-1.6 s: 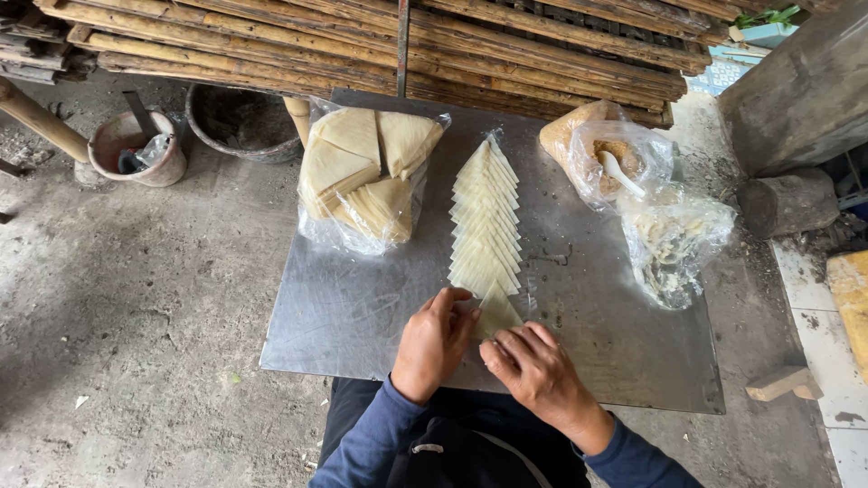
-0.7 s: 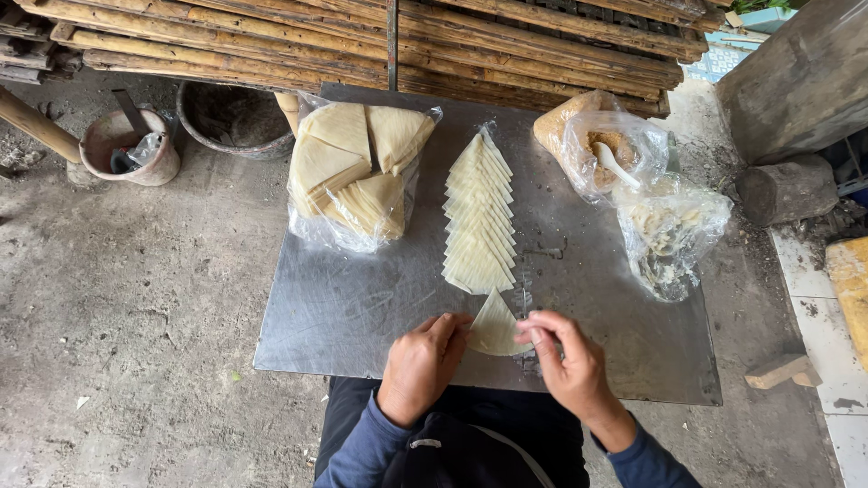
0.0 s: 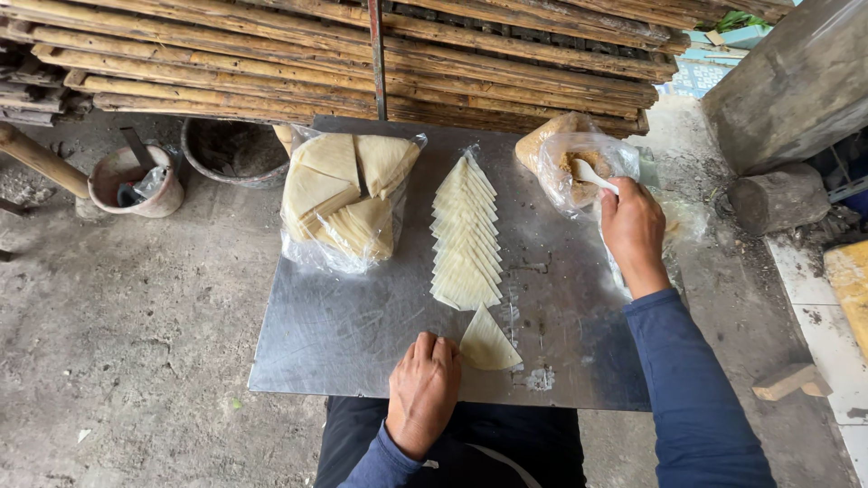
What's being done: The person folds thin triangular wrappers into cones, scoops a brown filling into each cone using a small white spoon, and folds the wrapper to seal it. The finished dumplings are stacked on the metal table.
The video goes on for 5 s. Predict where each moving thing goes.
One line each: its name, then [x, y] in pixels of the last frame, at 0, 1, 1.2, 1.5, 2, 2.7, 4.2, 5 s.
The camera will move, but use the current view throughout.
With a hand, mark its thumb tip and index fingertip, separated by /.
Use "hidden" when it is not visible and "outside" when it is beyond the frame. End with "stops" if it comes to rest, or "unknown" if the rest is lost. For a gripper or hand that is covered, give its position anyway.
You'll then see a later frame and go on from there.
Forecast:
small white spoon: [593, 176] [599, 175] [611, 174] [589, 231] [498, 344] [484, 351] [573, 188] [573, 188]
left hand: [455, 357]/[448, 355] [451, 356]/[452, 347] [448, 358]/[448, 349] [449, 357]/[447, 349] [447, 356]/[445, 344] [446, 356]/[445, 345] [463, 359]/[462, 347] [464, 364]/[466, 351]
right hand: [603, 191]/[612, 184] [630, 180]/[623, 178] [647, 185]/[639, 180] [634, 251]/[626, 244] [541, 359]/[535, 345] [525, 375]/[519, 360] [519, 373]/[514, 353] [501, 354]/[490, 338]

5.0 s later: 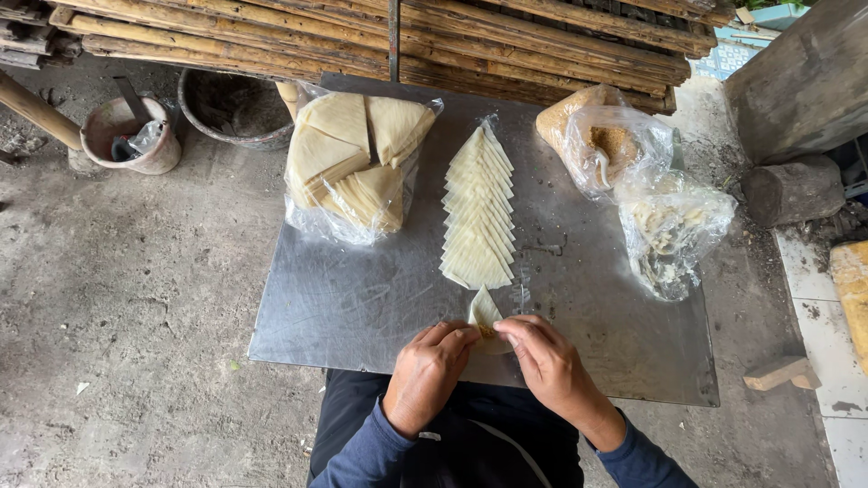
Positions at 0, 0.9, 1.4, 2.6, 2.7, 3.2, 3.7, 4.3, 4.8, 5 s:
left hand: [471, 347]/[475, 333] [467, 345]/[473, 331] [466, 346]/[474, 330] [474, 325]/[479, 314] [476, 323]/[479, 311] [474, 317]/[469, 308] [472, 325]/[472, 315] [470, 315]/[469, 304] stops
right hand: [510, 337]/[500, 321] [512, 342]/[495, 325] [486, 349]/[487, 333] [495, 326]/[494, 318] [496, 323]/[497, 313] [490, 327]/[488, 319] [487, 331]/[486, 317] [485, 328]/[485, 313] stops

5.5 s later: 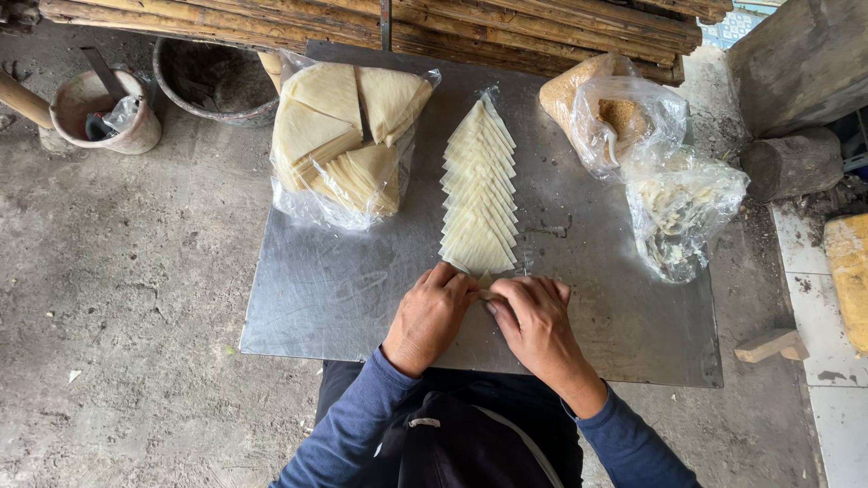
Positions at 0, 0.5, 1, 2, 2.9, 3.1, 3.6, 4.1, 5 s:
thin triangular wrapper: [484, 291] [486, 287] [487, 312] [484, 325] [498, 414] [495, 394] hidden hidden hidden
left hand: [475, 295]/[471, 286] [476, 293]/[472, 280] [478, 317]/[473, 305] [456, 296]/[468, 271] [457, 268]/[448, 252] [459, 267]/[448, 251] [466, 260]/[463, 250] [469, 254]/[462, 237] [456, 255]/[454, 240]
right hand: [492, 304]/[494, 289] [493, 301]/[498, 279] [494, 345]/[498, 313] [465, 375]/[482, 327] [509, 415]/[501, 403] [504, 395]/[498, 386] [497, 398]/[488, 384] [505, 319]/[514, 294] [487, 256]/[488, 249]

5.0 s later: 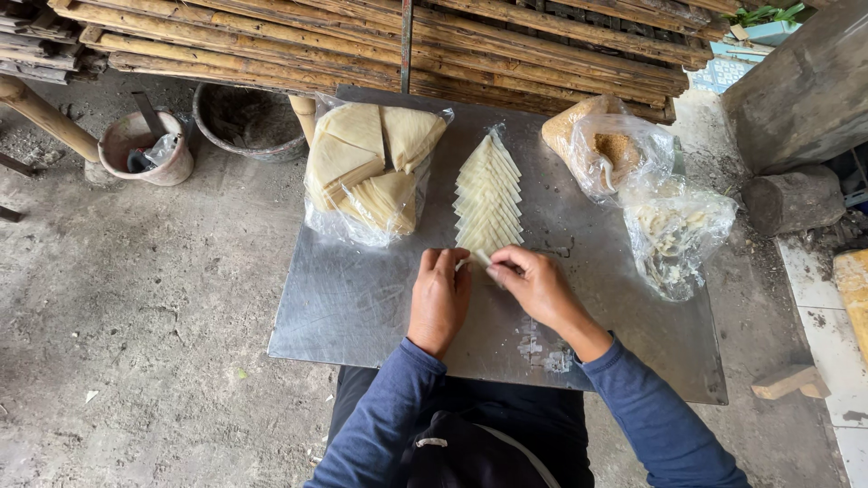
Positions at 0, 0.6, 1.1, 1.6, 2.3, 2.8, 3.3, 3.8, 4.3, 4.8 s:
small white spoon: [605, 172] [605, 172] [605, 172] [609, 164] [634, 139] [624, 154] [649, 174] [519, 299] [502, 304] [509, 304]
thin triangular wrapper: [479, 259] [548, 213] [500, 287] [506, 298] [506, 299] [506, 300] [500, 301] stops
left hand: [465, 266]/[463, 252] [467, 276]/[463, 261] [482, 294]/[473, 280] [480, 297]/[472, 289] [481, 300]/[474, 294] [481, 299]/[474, 295] [475, 302]/[467, 296] [469, 303]/[462, 297] stops
right hand: [494, 269]/[494, 263] [551, 222]/[552, 215] [496, 324]/[493, 307] [607, 198]/[614, 174] [644, 152]/[644, 148] [651, 161]/[646, 158] [686, 194]/[682, 186] [557, 304]/[550, 298] [540, 327]/[535, 317] [544, 329]/[539, 319]

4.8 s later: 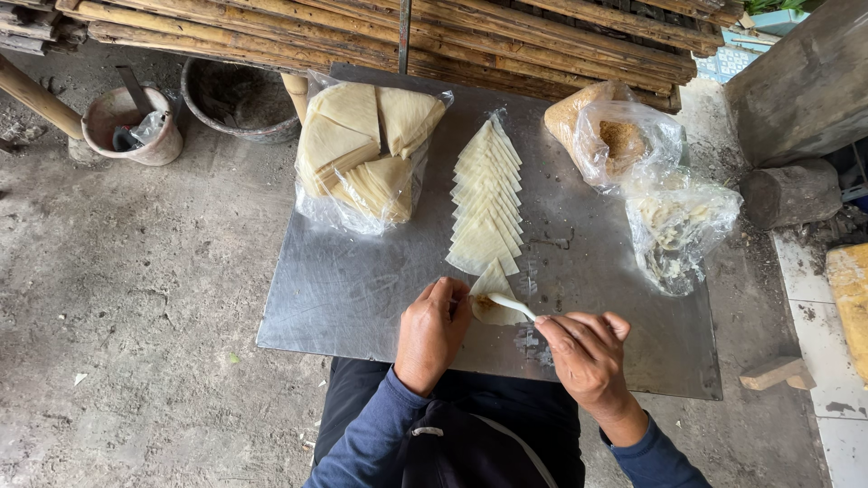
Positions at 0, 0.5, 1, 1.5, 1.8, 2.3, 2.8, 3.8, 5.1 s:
small white spoon: [510, 304] [658, 184] [606, 155] stops
left hand: [467, 299]/[461, 291] [471, 298]/[468, 289] [477, 309]/[480, 295] [484, 311]/[485, 295] [487, 309]/[487, 298] [486, 309]/[487, 298] [487, 318]/[490, 302] [487, 309]/[489, 295] [486, 296]/[483, 288]
right hand: [545, 329]/[541, 319] [689, 213]/[682, 206] [607, 225]/[610, 207] [532, 324]/[528, 312] [526, 321]/[524, 307] [509, 319]/[512, 301] [505, 332]/[505, 315] [508, 307]/[503, 295] [505, 303]/[503, 285]

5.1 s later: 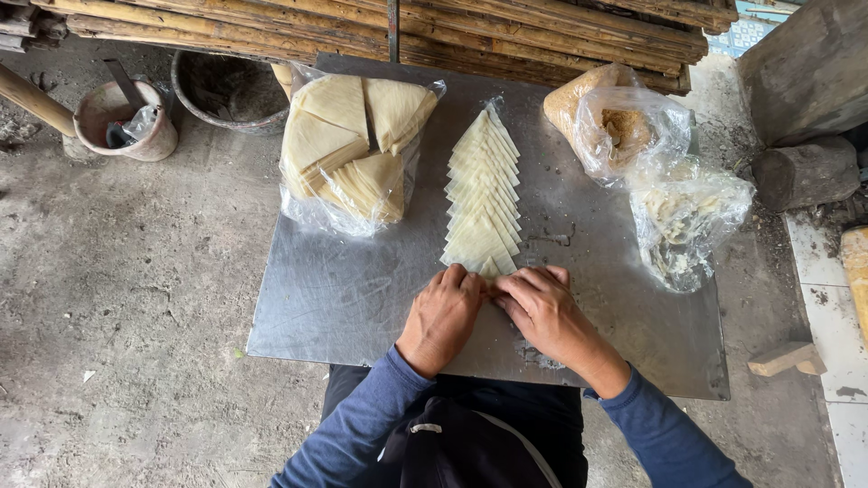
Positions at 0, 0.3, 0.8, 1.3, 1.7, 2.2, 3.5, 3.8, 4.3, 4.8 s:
thin triangular wrapper: [490, 281] [487, 279] [481, 277] [479, 277] [480, 275] [476, 306] [477, 287] [482, 429] hidden hidden
thin triangular wrapper: [476, 245] [476, 245] [476, 245] [476, 245] [476, 245] [476, 245] [476, 245] [476, 263] [483, 263] [480, 274]
left hand: [479, 295]/[476, 287] [479, 291]/[471, 278] [478, 284]/[469, 275] [475, 277]/[468, 270] [471, 279]/[470, 269] [460, 318]/[469, 293] [441, 281]/[441, 259] [445, 271]/[434, 250] [454, 267]/[443, 265] [457, 282]/[448, 269]
right hand: [499, 302]/[496, 284] [490, 301]/[495, 288] [488, 294]/[489, 281] [490, 285]/[489, 274] [494, 287]/[491, 274] [483, 338]/[487, 305] [483, 297]/[483, 278] [495, 423]/[487, 414] [489, 349]/[490, 336] [590, 369]/[575, 348]

